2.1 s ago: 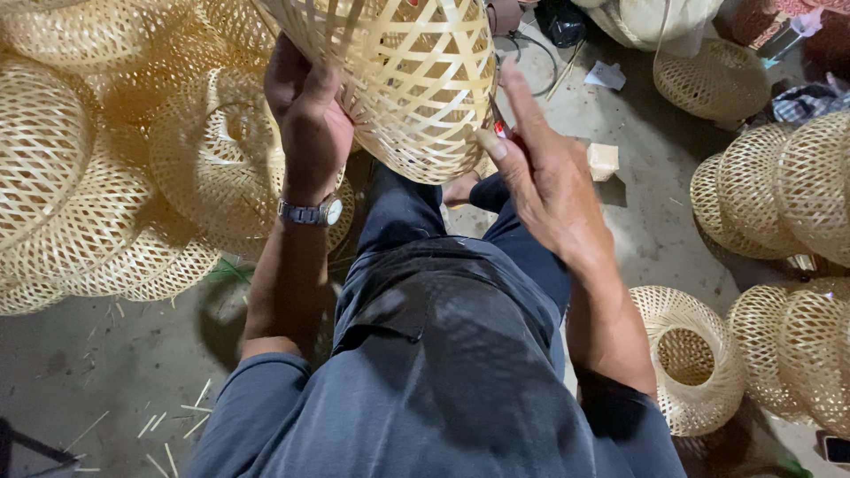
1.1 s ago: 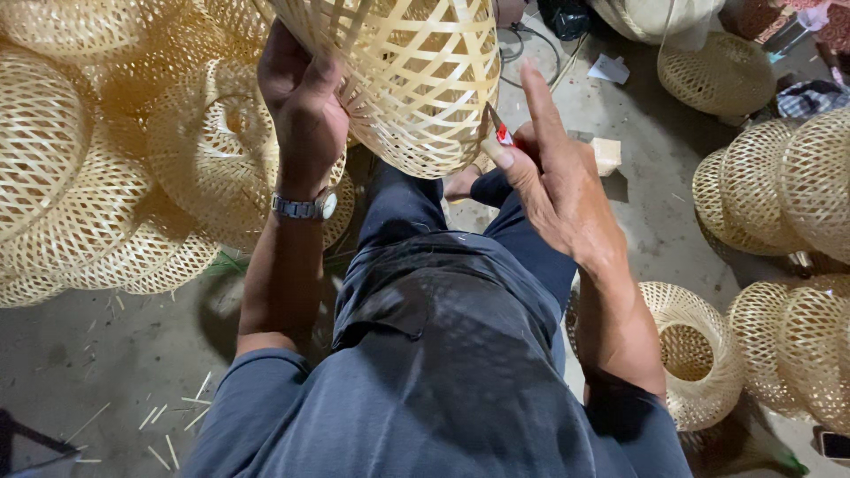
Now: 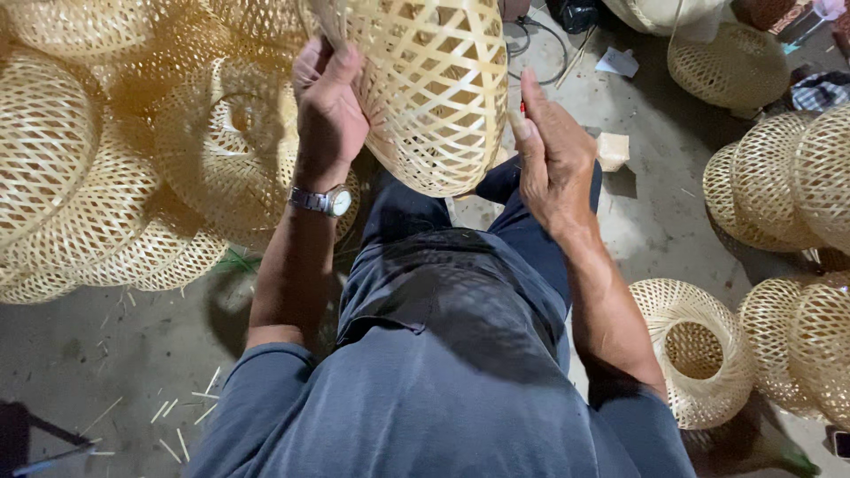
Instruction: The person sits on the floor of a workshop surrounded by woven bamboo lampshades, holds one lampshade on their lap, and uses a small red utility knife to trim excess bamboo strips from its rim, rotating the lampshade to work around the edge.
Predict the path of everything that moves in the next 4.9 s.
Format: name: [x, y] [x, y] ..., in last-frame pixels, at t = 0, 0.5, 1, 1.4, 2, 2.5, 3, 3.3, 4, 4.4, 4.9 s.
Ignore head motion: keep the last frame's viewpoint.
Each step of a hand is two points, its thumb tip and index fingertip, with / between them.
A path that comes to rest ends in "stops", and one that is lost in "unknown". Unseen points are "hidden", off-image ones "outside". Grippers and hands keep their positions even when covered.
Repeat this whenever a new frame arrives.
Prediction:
woven bamboo lampshade: [418, 77] [422, 85] [425, 86] [431, 87] [436, 58] [435, 61] [429, 58] [430, 63] [413, 30] [410, 51] [423, 65]
small red utility knife: [523, 109] [504, 140] [507, 135] [532, 128] [565, 126] [553, 139] [562, 128] [576, 109] [590, 116] [543, 135] [549, 128]
left hand: [342, 50]/[361, 29] [332, 42]/[372, 28] [333, 35]/[373, 25] [341, 24]/[385, 17] [389, 13]/outside [415, 2]/outside [435, 20]/[428, 2] [448, 32]/[439, 0] [456, 15]/outside outside outside
right hand: [518, 122]/[526, 76] [501, 151]/[525, 68] [509, 149]/[505, 86] [502, 146]/[500, 101] [513, 124]/[557, 61] [512, 127]/[556, 70] [514, 114]/[545, 67] [519, 119]/[542, 73] [547, 103]/[585, 36] [500, 126]/[534, 72] [498, 125]/[522, 75]

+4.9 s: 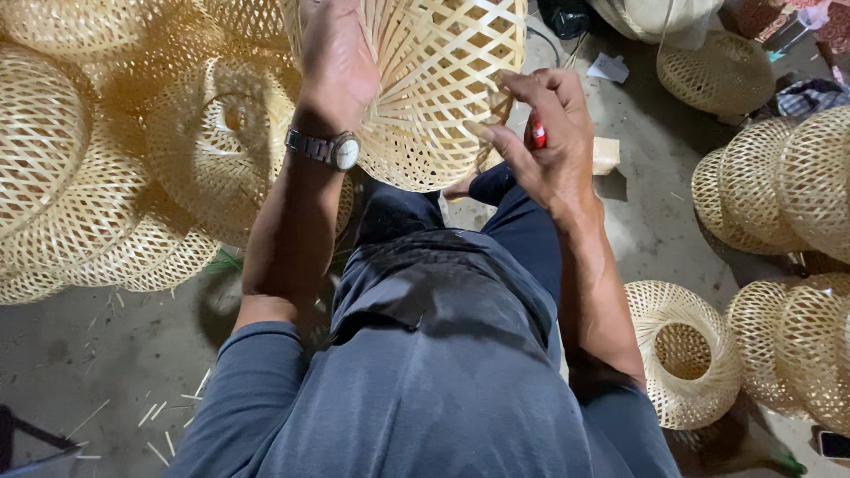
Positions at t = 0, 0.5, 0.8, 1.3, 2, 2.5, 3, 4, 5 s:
woven bamboo lampshade: [414, 69] [421, 39] [430, 35] [426, 46] [426, 24] [429, 37] [409, 43] [404, 46] [406, 4]
small red utility knife: [538, 133] [577, 109] [559, 117] [552, 123] [592, 127] [542, 135] [551, 167] [516, 89] [532, 193]
right hand: [488, 129]/[511, 80] [522, 100]/[569, 37] [509, 100]/[537, 47] [528, 106]/[538, 59] [553, 103]/[576, 70] [498, 131]/[549, 75] [548, 144]/[539, 137] [515, 112]/[519, 46] [599, 69]/[598, 40]

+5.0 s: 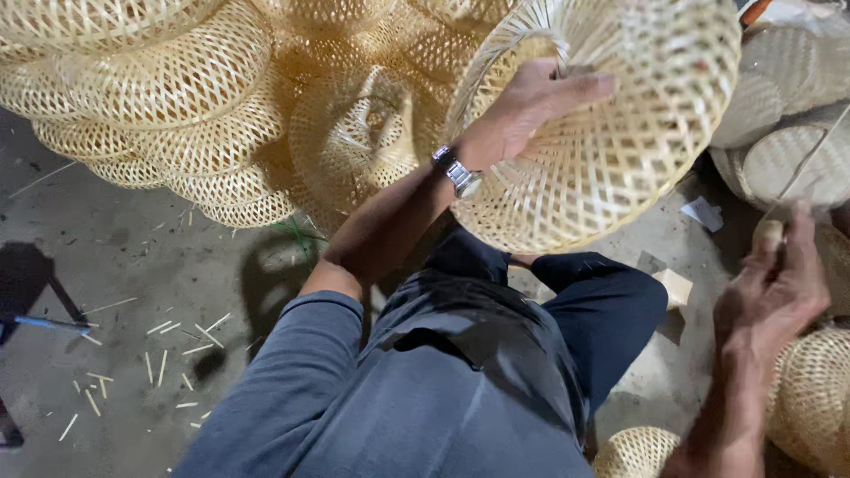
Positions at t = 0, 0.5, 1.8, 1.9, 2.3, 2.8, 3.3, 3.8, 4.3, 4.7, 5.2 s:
woven bamboo lampshade: [591, 113] [592, 151] [609, 169] [610, 173] [610, 180] [615, 185] [611, 181] [581, 182] [575, 170] [586, 167] [591, 165]
small red utility knife: [632, 317] [617, 350] hidden hidden hidden [704, 297] [695, 297] [684, 321] [690, 307] [689, 287] [667, 276]
left hand: [600, 93]/[602, 88] [585, 102]/[593, 87] [612, 116]/[617, 101] [612, 116]/[623, 105] [611, 122]/[624, 108] [643, 155]/[646, 126] [640, 157]/[647, 110] [596, 110]/[599, 102] [596, 109]/[593, 111] [633, 128]/[624, 135] [657, 129]/[653, 136]
right hand: [751, 239]/[759, 214] [645, 284]/[646, 264] [654, 263]/[705, 221] [656, 265]/[696, 227] [739, 265]/[776, 236] [651, 277]/[694, 244] [652, 268]/[692, 248] [680, 293]/[669, 280] [671, 277]/[693, 261] [666, 260]/[702, 250] [657, 266]/[694, 248]

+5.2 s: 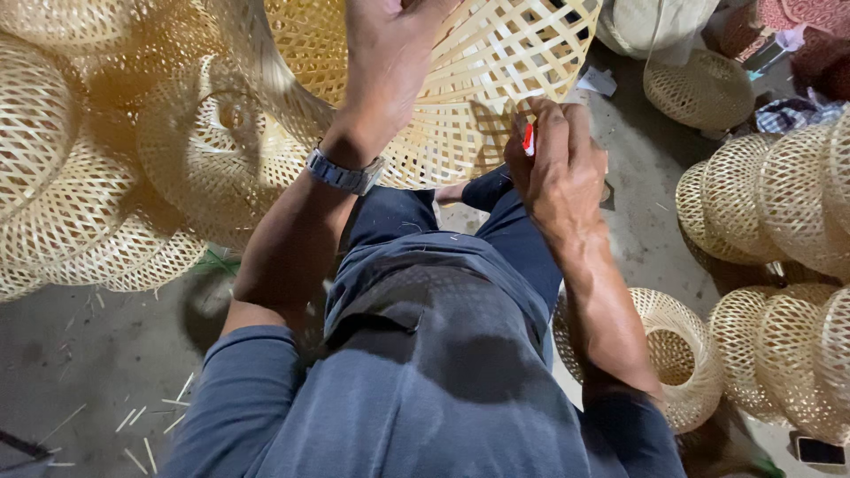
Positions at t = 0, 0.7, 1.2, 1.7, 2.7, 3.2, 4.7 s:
woven bamboo lampshade: [414, 56] [424, 61] [424, 60] [422, 49] [418, 56] [405, 43] [400, 39]
small red utility knife: [527, 138] [555, 175] [541, 154] [582, 149] [586, 111] [558, 115] [546, 120]
left hand: outside outside [447, 3]/outside [435, 9]/outside [421, 31]/outside [433, 35]/outside [443, 46]/outside
right hand: [517, 132]/[536, 100] [520, 148]/[543, 114] [503, 136]/[528, 104] [537, 118]/[562, 94] [577, 124]/[601, 75] [550, 120]/[582, 65] [528, 126]/[604, 62]

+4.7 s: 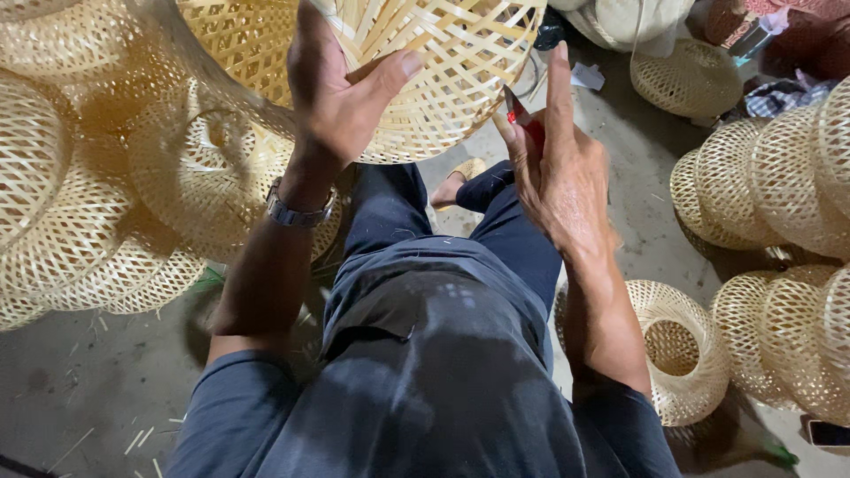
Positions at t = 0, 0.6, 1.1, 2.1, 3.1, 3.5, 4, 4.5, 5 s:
woven bamboo lampshade: [369, 46] [369, 49] [369, 51] [361, 51] [367, 53] [365, 63] [367, 58] [372, 57] [365, 58]
left hand: [412, 51]/outside [411, 51]/outside [409, 47]/outside [400, 47]/outside [401, 41]/outside [384, 50]/outside [392, 49]/outside [403, 51]/outside [389, 49]/outside
right hand: [504, 124]/[571, 56] [512, 126]/[574, 58] [506, 118]/[535, 57] [509, 133]/[562, 42] [499, 122]/[496, 74] [557, 87]/[571, 36] [510, 132]/[548, 45] [511, 132]/[544, 46] [552, 91]/[571, 48]

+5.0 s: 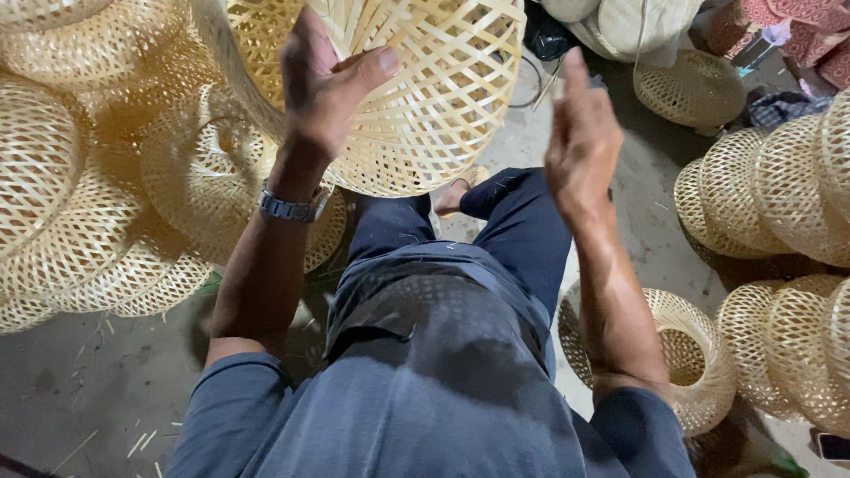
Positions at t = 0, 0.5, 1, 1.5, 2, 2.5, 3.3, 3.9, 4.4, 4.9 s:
woven bamboo lampshade: [369, 64] [371, 58] [364, 54] [373, 68] [382, 69] [395, 53] [393, 71] [399, 62] [393, 84] [396, 77]
small red utility knife: [534, 121] [547, 122] [561, 123] [529, 116] [562, 115] [576, 131] [534, 128] [495, 168] [529, 150] [509, 143]
left hand: [393, 55]/outside [401, 55]/[362, 17] [400, 64]/[358, 0] [416, 95]/outside [417, 105]/[396, 13] [423, 117]/[404, 13] [395, 38]/outside [379, 10]/[373, 2] [371, 30]/[367, 10] [388, 30]/[387, 1]
right hand: [553, 97]/[571, 55] [543, 112]/[539, 78] [516, 105]/[540, 59] [507, 116]/[520, 74] [507, 107]/[536, 76] [521, 122]/[557, 70] [484, 117]/[507, 91] [465, 155]/[480, 133] [495, 135]/[508, 114] [472, 131]/[488, 107]

